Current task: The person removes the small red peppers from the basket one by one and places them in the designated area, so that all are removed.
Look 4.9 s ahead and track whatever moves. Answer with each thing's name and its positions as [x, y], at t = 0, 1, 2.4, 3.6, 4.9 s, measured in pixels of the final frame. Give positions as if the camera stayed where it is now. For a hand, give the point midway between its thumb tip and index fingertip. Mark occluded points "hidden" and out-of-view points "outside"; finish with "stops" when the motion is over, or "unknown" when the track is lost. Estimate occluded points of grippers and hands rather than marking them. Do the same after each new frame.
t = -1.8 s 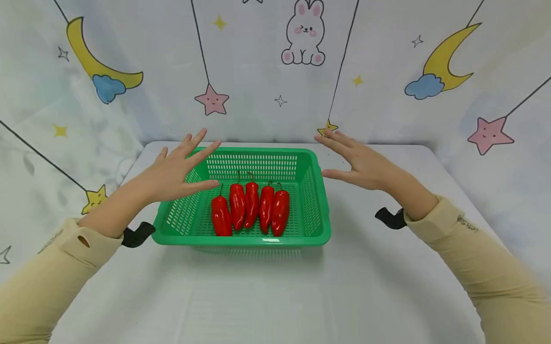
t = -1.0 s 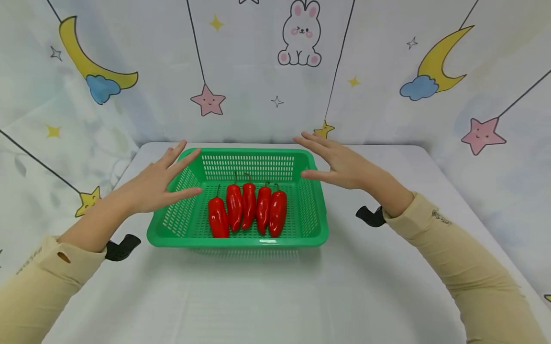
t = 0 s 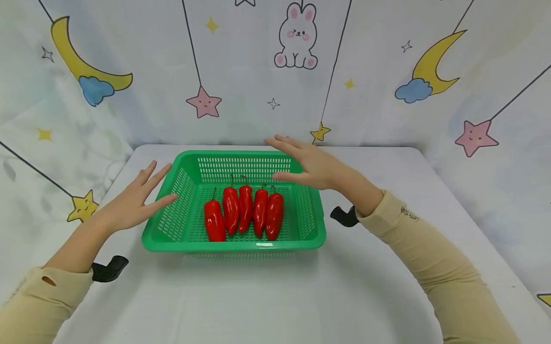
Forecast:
right hand: [270, 158] [247, 164] [227, 179] [210, 202] [205, 217]

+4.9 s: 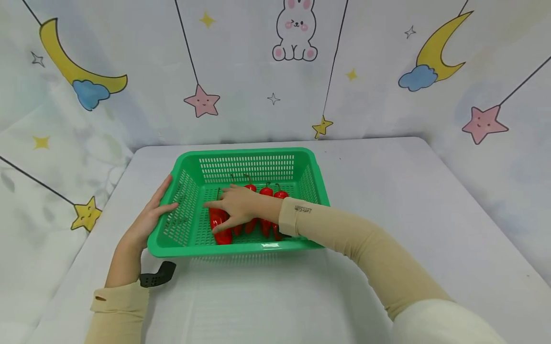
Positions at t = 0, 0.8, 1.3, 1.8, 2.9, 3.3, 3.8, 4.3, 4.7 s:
small red pepper: [220, 224] [216, 224] [216, 223] [217, 221] [238, 190] [266, 183] [299, 178] [315, 178] [325, 179]
right hand: [208, 219] [204, 227] [205, 228] [206, 223] [227, 192] [254, 180] [288, 176] [303, 173] [314, 172]

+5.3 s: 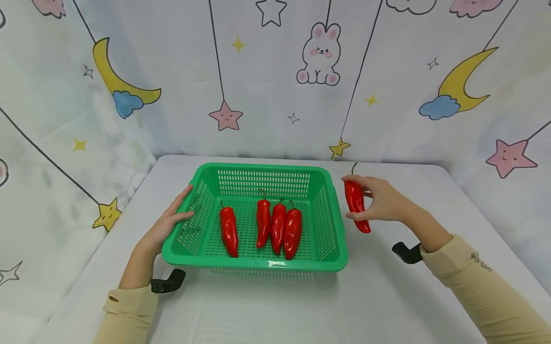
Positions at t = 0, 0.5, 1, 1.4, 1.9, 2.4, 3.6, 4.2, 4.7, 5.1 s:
small red pepper: [356, 205] [357, 211] [358, 220] [357, 222] [355, 223] [356, 226] [357, 224] stops
right hand: [348, 199] [348, 204] [351, 212] [350, 214] [349, 218] [348, 221] [349, 214] [351, 203] [348, 194] [339, 187]

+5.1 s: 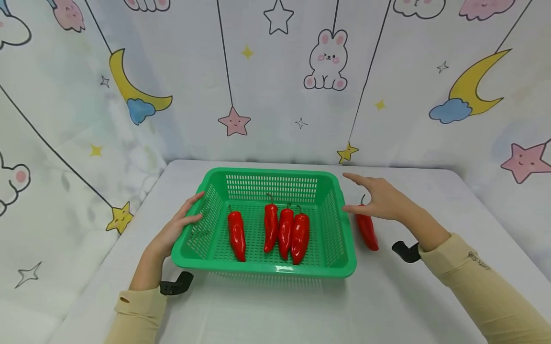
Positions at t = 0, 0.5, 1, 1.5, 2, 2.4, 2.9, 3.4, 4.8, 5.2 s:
right hand: [347, 192] [333, 186] [316, 181] [296, 179] [272, 180] [262, 182] [248, 190] [239, 196] [227, 221] [224, 226]

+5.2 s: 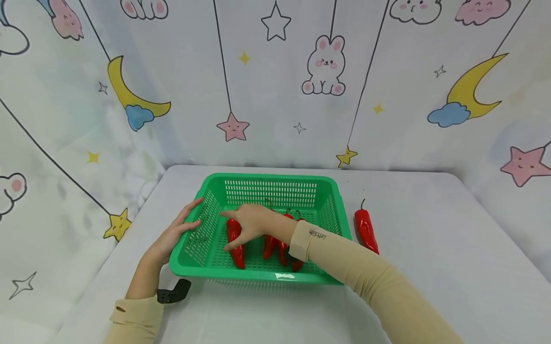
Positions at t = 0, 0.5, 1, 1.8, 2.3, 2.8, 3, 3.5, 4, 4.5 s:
small red pepper: [235, 242] [235, 242] [236, 243] [237, 242] [236, 242] [241, 242] [241, 237] [253, 219] [273, 209] [289, 204]
right hand: [223, 232] [223, 239] [224, 244] [226, 245] [226, 245] [230, 244] [230, 239] [241, 222] [261, 210] [277, 205]

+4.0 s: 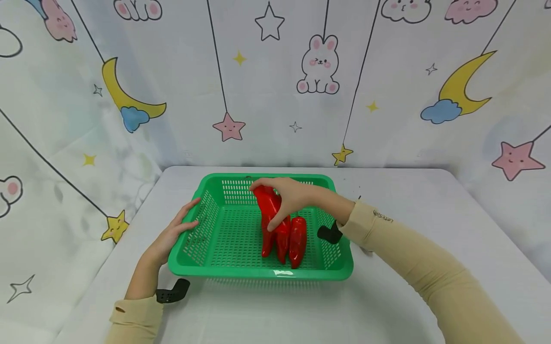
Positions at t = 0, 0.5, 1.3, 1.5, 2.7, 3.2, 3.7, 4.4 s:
small red pepper: [270, 207] [286, 202] [319, 203] [325, 202] [352, 204] [360, 207] [364, 210] [367, 213]
right hand: [258, 208] [274, 203] [308, 199] [313, 199] [341, 200] [349, 203] [354, 205] [357, 209]

